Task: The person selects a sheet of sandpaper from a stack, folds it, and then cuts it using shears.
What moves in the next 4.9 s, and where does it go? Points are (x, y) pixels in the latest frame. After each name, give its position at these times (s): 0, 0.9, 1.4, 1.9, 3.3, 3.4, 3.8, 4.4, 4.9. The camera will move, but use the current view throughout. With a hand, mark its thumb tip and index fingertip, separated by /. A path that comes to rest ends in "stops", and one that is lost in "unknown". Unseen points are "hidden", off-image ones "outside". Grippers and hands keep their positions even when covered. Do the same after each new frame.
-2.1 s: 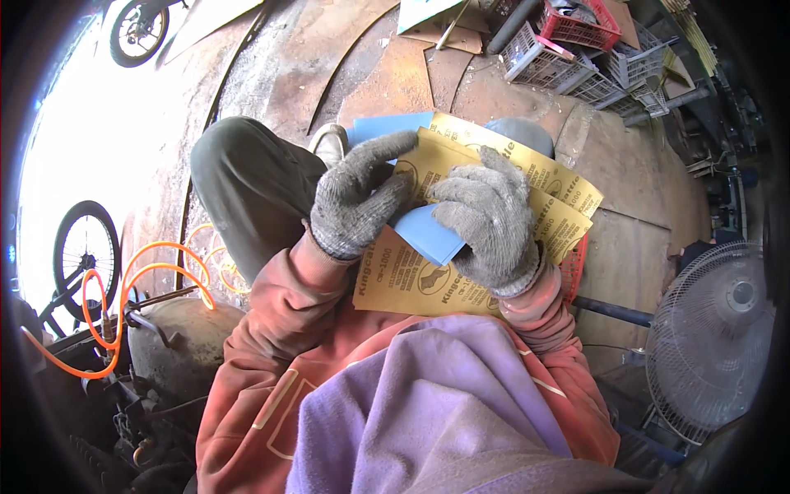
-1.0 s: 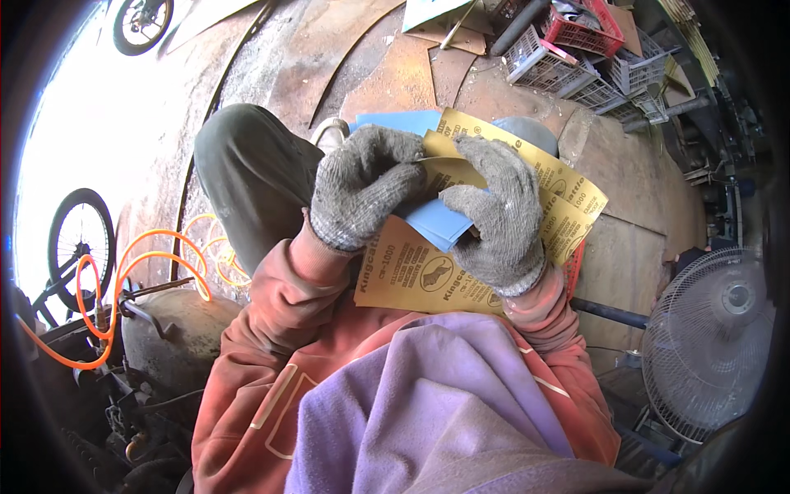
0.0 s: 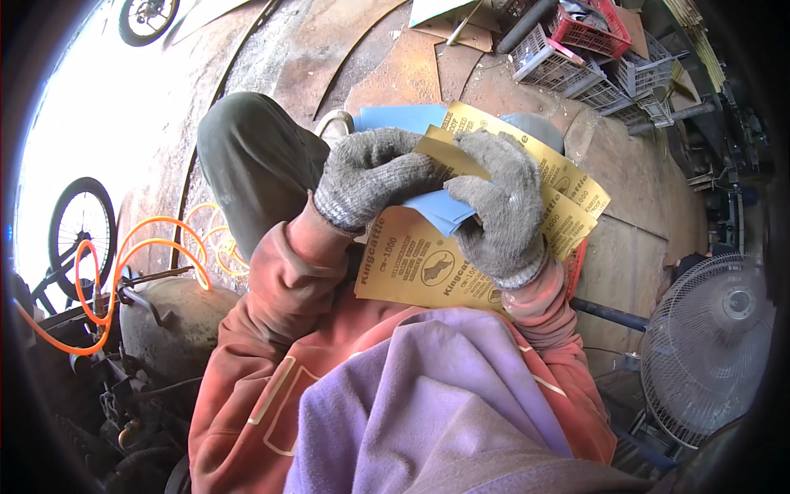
stack of yellow-backed sandpaper sheets: (467, 216) (468, 222) (485, 230) (485, 228) (486, 239) (541, 242) (601, 285) (547, 273) (575, 262)
left hand: (431, 167)/(437, 155) (426, 178)/(432, 162) (444, 173)/(455, 156) (437, 163)/(439, 159) (523, 155)/(528, 132) (587, 166)/(595, 142) outside (397, 26)/(400, 24) (382, 38)/(382, 37)
right hand: (450, 212)/(455, 183) (484, 182)/(489, 156) (496, 214)/(486, 194) (500, 203)/(492, 178) (546, 207)/(557, 169) (538, 250)/(549, 215) (583, 259)/(592, 246) (569, 260)/(576, 256) (597, 267)/(607, 275)

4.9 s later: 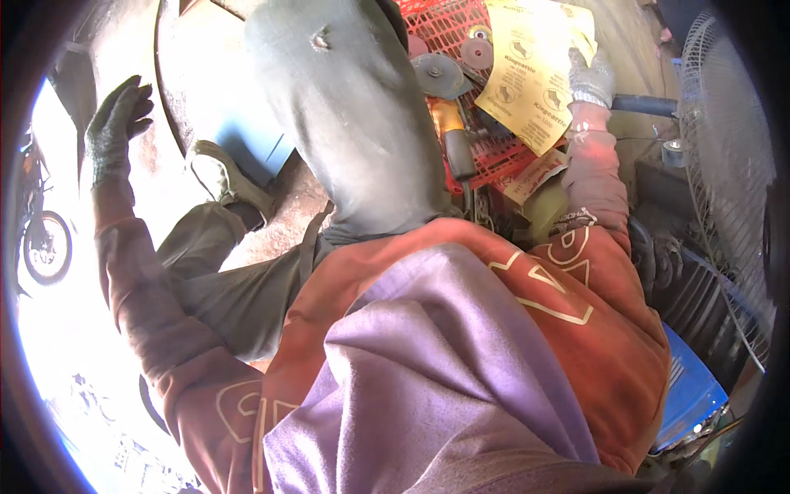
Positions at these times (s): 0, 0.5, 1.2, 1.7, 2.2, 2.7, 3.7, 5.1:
stack of yellow-backed sandpaper sheets: (533, 72) (505, 90) (503, 3) stops
blue sandpaper sheets with yellow backing: (241, 105) (241, 105) (265, 100) (185, 55) (169, 40) (150, 34) (176, 36) (263, 94)
left hand: (132, 89)/(138, 80) (155, 94)/(159, 86) (321, 142)/(284, 100) (196, 71)/(193, 63) (150, 79)/(156, 67) (125, 82)/(138, 64) (151, 90)/(150, 85) (200, 131)/(171, 131)
right hand: (570, 50)/(588, 53) (525, 52)/(544, 33) (465, 63)/(471, 55) (340, 14)/(346, 3) (234, 12)/(228, 0) (244, 0)/outside outside (318, 57)/(315, 55)

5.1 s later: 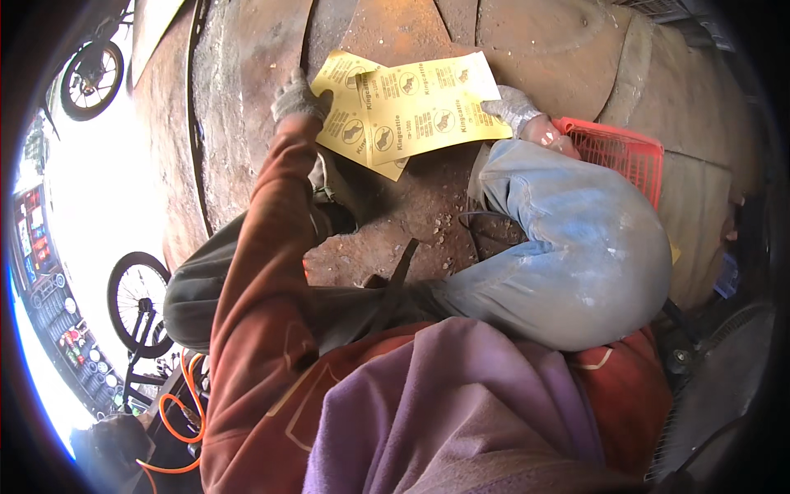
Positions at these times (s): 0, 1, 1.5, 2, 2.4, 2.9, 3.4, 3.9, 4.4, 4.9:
blue sandpaper sheets with yellow backing: (413, 109) (424, 113) (422, 80) (410, 58) (408, 55) (416, 23) (528, 18) (363, 142) (395, 146) (402, 142)
left hand: (325, 96)/(293, 74) (346, 105)/(347, 109) (372, 77)/(373, 67) (344, 70)/(340, 58) (346, 75)/(335, 56) (319, 34)/(319, 20) (238, 49)/(275, 6) (310, 141)/(315, 122) (339, 149)/(351, 125) (327, 133)/(364, 118)
right hand: (477, 103)/(472, 97) (471, 113)/(470, 107) (466, 101)/(461, 85) (469, 70)/(470, 51) (467, 68)/(469, 55) (511, 10)/outside unknown

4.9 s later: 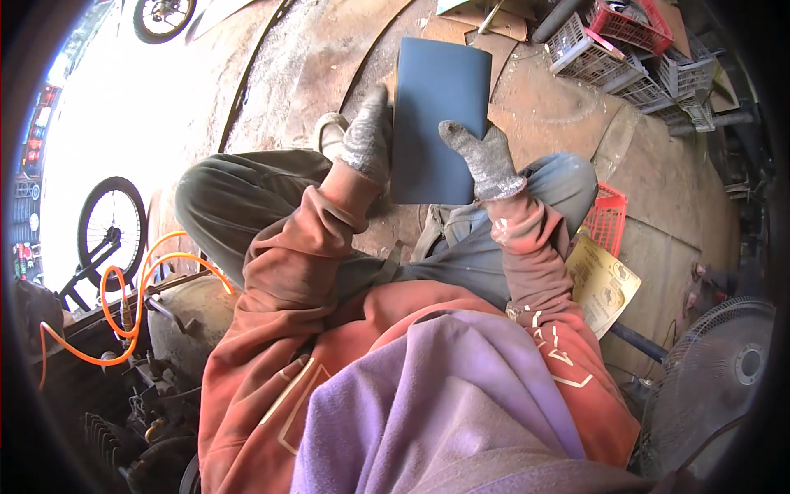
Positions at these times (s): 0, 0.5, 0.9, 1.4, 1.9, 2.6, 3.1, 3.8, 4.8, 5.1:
blue sandpaper sheets with yellow backing: (438, 121) (445, 142) (420, 113) (408, 102) (369, 102) (370, 99) (340, 102) (328, 111) (328, 98) (352, 112)
large metal shears: hidden hidden hidden hidden hidden hidden hidden hidden (648, 244) (677, 226)
left hand: (397, 93)/(419, 98) (435, 135)/(432, 138) (404, 103)/(402, 99) (384, 106)/(387, 108) (341, 93)/(356, 88) (348, 96)/(344, 85) (320, 103)/(323, 95) (308, 112)/(312, 106) (301, 102)/(308, 93) (335, 112)/(339, 103)
right hand: (440, 127)/(441, 112) (496, 97)/(472, 102) (460, 118)/(449, 122) (442, 142)/(439, 153) (557, 203)/(568, 186) (545, 232)/(547, 237) (546, 228)/(548, 231) (551, 233)/(555, 233) (622, 233)/(623, 235) (698, 233)/(686, 214)

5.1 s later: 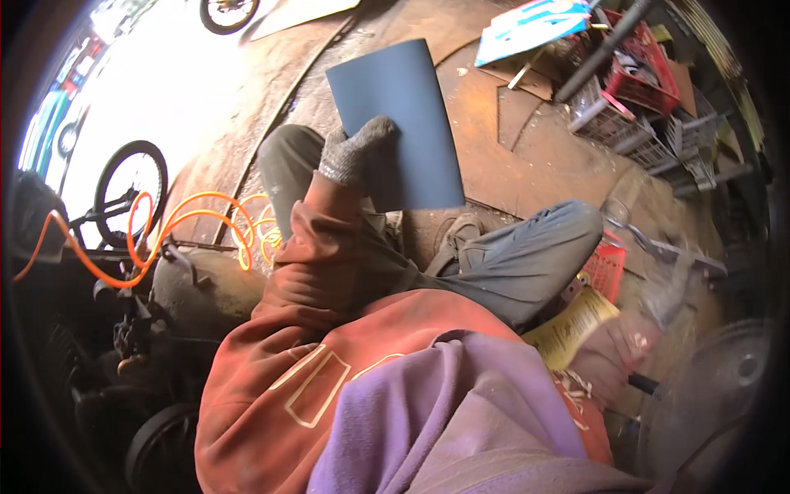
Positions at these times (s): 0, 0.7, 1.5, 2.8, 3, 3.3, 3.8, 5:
blue sandpaper sheets with yellow backing: (400, 126) (450, 214) (404, 162) (386, 129) (393, 105) (483, 129) (486, 152) (487, 157)
large metal shears: (667, 251) (520, 174) (435, 235) (436, 221) (490, 232) (518, 263) (534, 292) (513, 258)
left hand: (388, 122)/(390, 117) (446, 209)/(446, 207) (391, 153)/(397, 152) (368, 121)/(378, 116) (363, 95)/(372, 91) (470, 111)/(474, 100) (481, 136)/(482, 115) (485, 145)/(485, 118)
right hand: (686, 253)/(675, 240) (493, 170)/(496, 180) (431, 222)/(425, 216) (448, 240)/(422, 251) (507, 267)/(467, 262) (544, 309)/(491, 286) (562, 331)/(500, 312) (533, 296)/(484, 284)

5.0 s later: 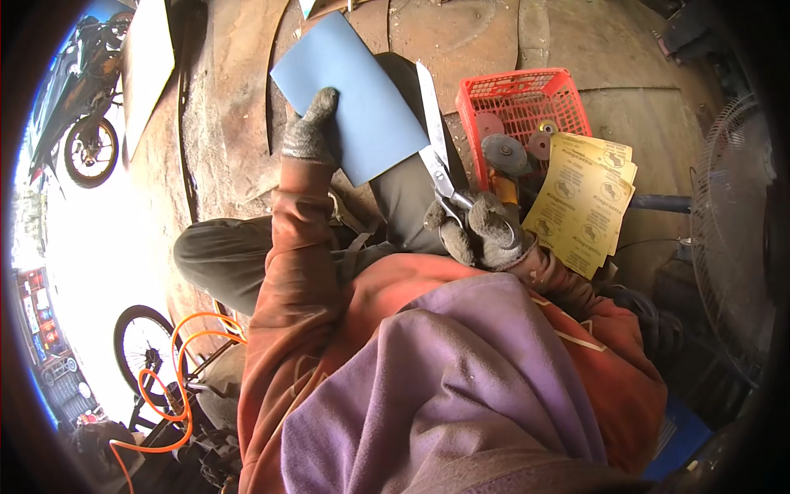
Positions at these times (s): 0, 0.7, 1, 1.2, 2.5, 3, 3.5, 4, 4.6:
blue sandpaper sheets with yellow backing: (351, 99) (354, 108) (359, 112) (360, 112) (398, 111) (401, 109) (406, 105) (401, 108) (411, 109)
large metal shears: (442, 180) (434, 194) (443, 188) (439, 191) (455, 177) (453, 168) (459, 159) (450, 163) (465, 141)
left hand: (335, 93)/(323, 65) (337, 101)/(335, 77) (345, 107)/(335, 82) (345, 107)/(335, 80) (405, 23)/(362, 3) (398, 24)/(378, 31) (404, 21)/(384, 29) (409, 26)/(387, 34) (416, 24)/(393, 30)
right hand: (485, 210)/(435, 221) (460, 234)/(431, 241) (469, 209)/(434, 215) (455, 226)/(435, 234) (470, 193)/(437, 203) (479, 192)/(437, 201) (468, 193)/(439, 195) (443, 178)/(429, 199) (470, 169)/(476, 199)

